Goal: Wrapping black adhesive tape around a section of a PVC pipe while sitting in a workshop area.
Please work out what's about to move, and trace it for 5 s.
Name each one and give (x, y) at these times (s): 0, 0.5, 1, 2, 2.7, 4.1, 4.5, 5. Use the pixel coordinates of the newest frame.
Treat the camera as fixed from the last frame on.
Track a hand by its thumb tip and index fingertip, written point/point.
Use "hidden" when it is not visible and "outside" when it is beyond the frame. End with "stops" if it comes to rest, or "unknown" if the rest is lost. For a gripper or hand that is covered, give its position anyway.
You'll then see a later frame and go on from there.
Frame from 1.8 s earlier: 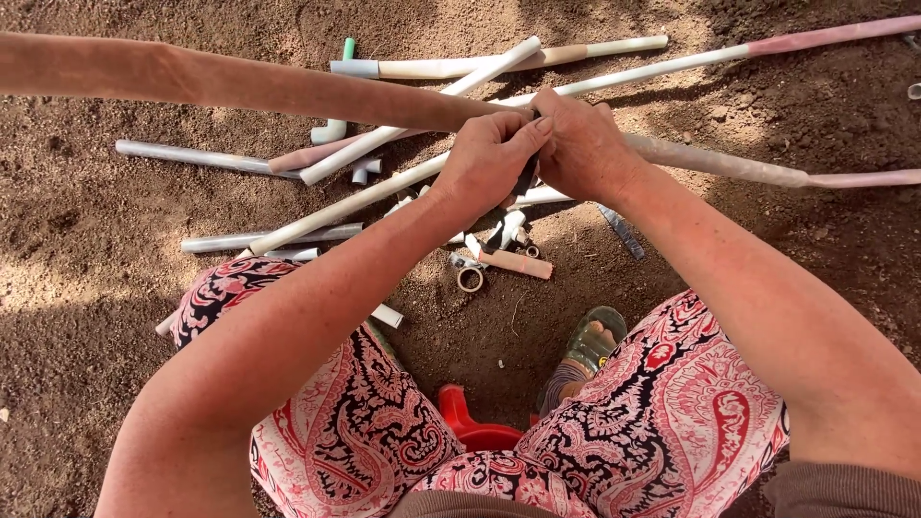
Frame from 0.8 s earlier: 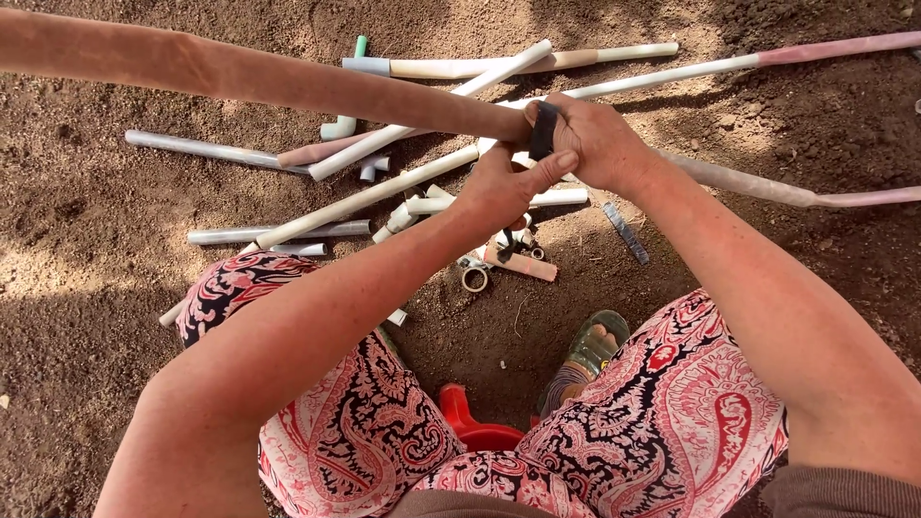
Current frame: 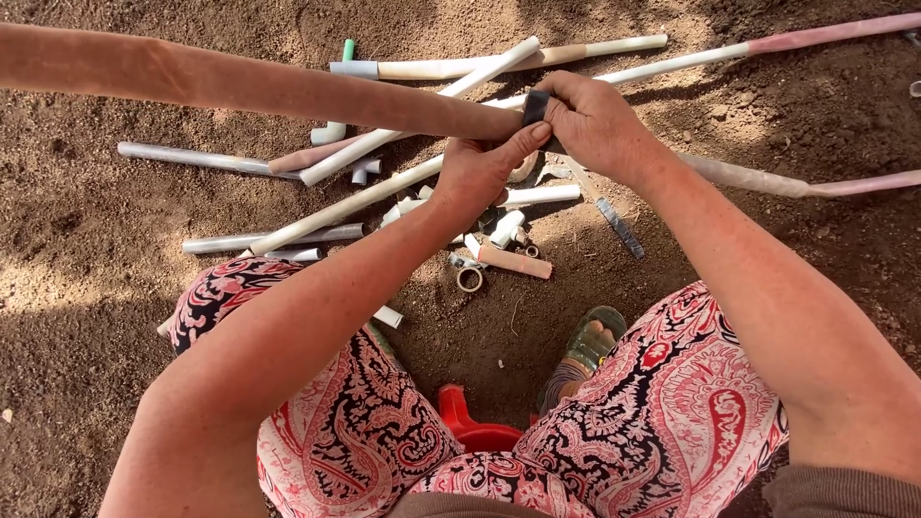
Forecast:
long PVC pipe with tan and pink ends: (538, 128) (547, 147) (550, 152) (546, 165) (576, 203) (547, 144) (521, 138) (521, 120)
black tape strip: (535, 109) (543, 138) (552, 149) (544, 165) (578, 206) hidden (518, 135) (514, 120)
left hand: (547, 128)/(532, 149) (556, 169)/(545, 146) (560, 174)/(533, 148) (540, 186)/(523, 131) (571, 252)/(585, 203) (558, 171)/(567, 125) (534, 158)/(494, 116) (508, 141)/(477, 114)
right hand: (545, 103)/(529, 112) (523, 112)/(544, 123) (529, 124)/(537, 135) (527, 128)/(549, 148) (508, 174)/(526, 181) (532, 146)/(536, 149) (531, 146)/(528, 144) (530, 142)/(538, 134)

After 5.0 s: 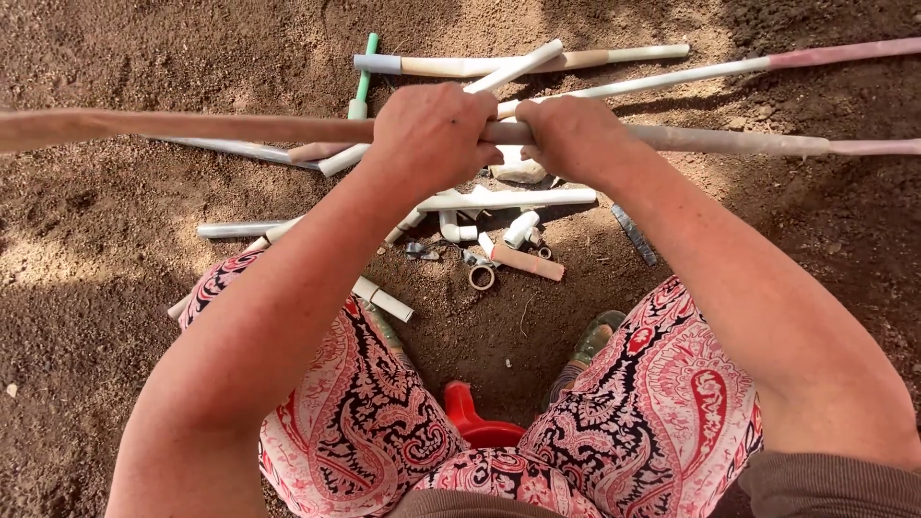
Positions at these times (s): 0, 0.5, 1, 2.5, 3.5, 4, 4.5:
long PVC pipe with tan and pink ends: (515, 134) (523, 146) (528, 165) (525, 183) (519, 190) (524, 205) (522, 200)
black tape strip: (509, 134) (523, 146) (527, 165) (525, 181) (518, 186) (524, 201) (521, 197)
left hand: (503, 153)/(473, 130) (503, 163)/(488, 142) (508, 192)/(494, 161) (509, 205)/(501, 171) (511, 217)/(502, 182) (497, 228)/(491, 211) (505, 202)/(502, 199)
right hand: (526, 154)/(534, 146) (534, 187)/(537, 162) (547, 175)/(525, 169) (531, 186)/(533, 179) (534, 162)/(510, 162) (545, 193)/(542, 196) (522, 186)/(525, 199)

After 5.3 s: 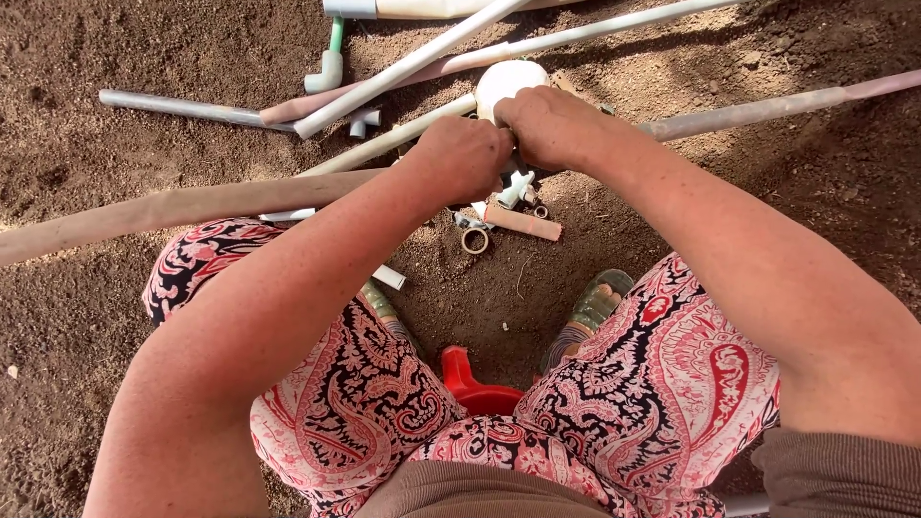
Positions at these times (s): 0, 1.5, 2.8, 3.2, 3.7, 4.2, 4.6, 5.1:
long PVC pipe with tan and pink ends: (518, 155) (504, 94) (555, 32) outside outside outside outside outside
black tape strip: (515, 155) (503, 97) (552, 36) outside outside outside (547, 9) outside
left hand: (502, 178)/(492, 154) (486, 109)/(474, 80) (514, 22)/(507, 27) outside outside outside outside outside
right hand: (522, 154)/(514, 154) (506, 107)/(500, 105) (551, 76)/(540, 64) outside outside outside outside outside

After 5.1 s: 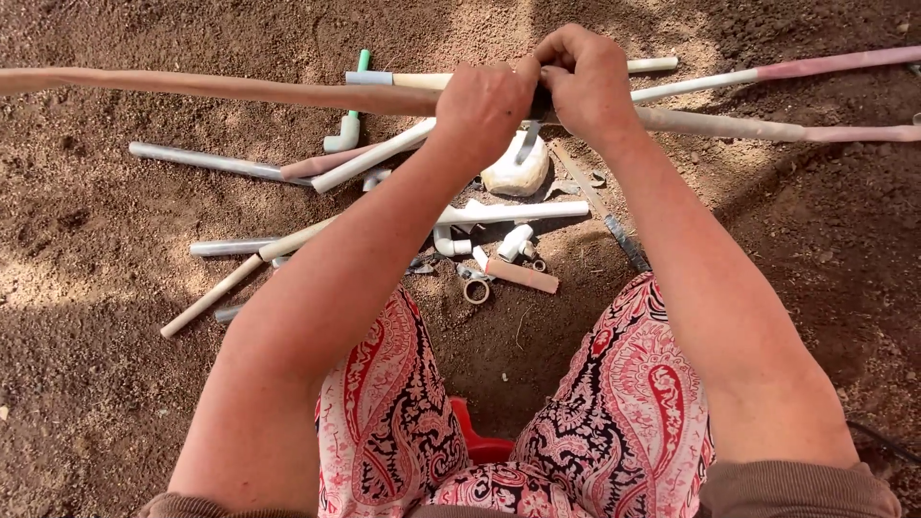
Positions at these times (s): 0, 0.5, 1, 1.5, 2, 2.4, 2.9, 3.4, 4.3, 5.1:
long PVC pipe with tan and pink ends: (538, 108) (537, 117) (533, 122) (520, 130) (522, 130) (537, 120) (529, 129) (523, 141) (525, 169) (544, 240)
black tape strip: (537, 115) (536, 123) (536, 136) (516, 130) (526, 145) (541, 122) (534, 129) (523, 149) (525, 183) (503, 240)
left hand: (508, 105)/(516, 83) (522, 131)/(519, 106) (511, 118)/(514, 108) (496, 131)/(493, 122) (504, 130)/(504, 124) (510, 125)/(503, 121) (514, 141)/(497, 125) (523, 158)/(504, 132) (529, 169)/(512, 157) (517, 201)/(509, 170)
right hand: (545, 73)/(536, 64) (542, 75)/(530, 68) (542, 122)/(517, 100) (520, 154)/(512, 139) (520, 143)/(524, 150) (531, 154)/(545, 138) (525, 162)/(535, 144) (521, 154)/(536, 143) (536, 179)/(530, 179) (535, 174)/(521, 179)

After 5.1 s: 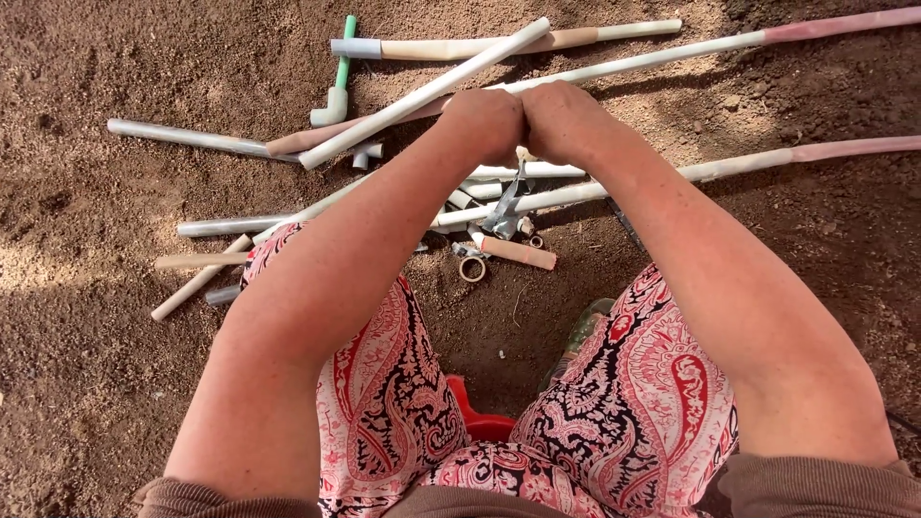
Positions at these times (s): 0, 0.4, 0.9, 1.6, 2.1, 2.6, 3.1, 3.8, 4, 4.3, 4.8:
long PVC pipe with tan and pink ends: (554, 199) (554, 199) (554, 199) (554, 199) (554, 199) (554, 199) (554, 199) (554, 199) (536, 234) (537, 236) (499, 161)
black tape strip: (505, 207) (505, 207) (505, 207) (505, 207) (521, 235) hidden hidden (555, 167) (555, 167) (555, 167) hidden
short white PVC pipe: (499, 171) (499, 171) (499, 171) (514, 197) (524, 200) (469, 132) (471, 151) (408, 196) stops
left hand: (517, 167)/(509, 132) (513, 82)/(515, 78) (510, 104)/(513, 54) (449, 155)/(442, 129) (446, 177)/(440, 149) (465, 177)/(458, 149) (432, 190)/(431, 166) (447, 180)/(442, 146) (449, 197)/(450, 155) (434, 192)/(433, 162) (441, 206)/(440, 157)
right hand: (540, 138)/(525, 143) (529, 84)/(534, 72) (535, 113)/(533, 97) (555, 192)/(549, 193) (560, 216)/(546, 204) (537, 150)/(518, 124) (575, 171)/(560, 157) (581, 228)/(584, 230) (545, 255)/(553, 258) (542, 260)/(543, 258) (559, 193)/(551, 188)

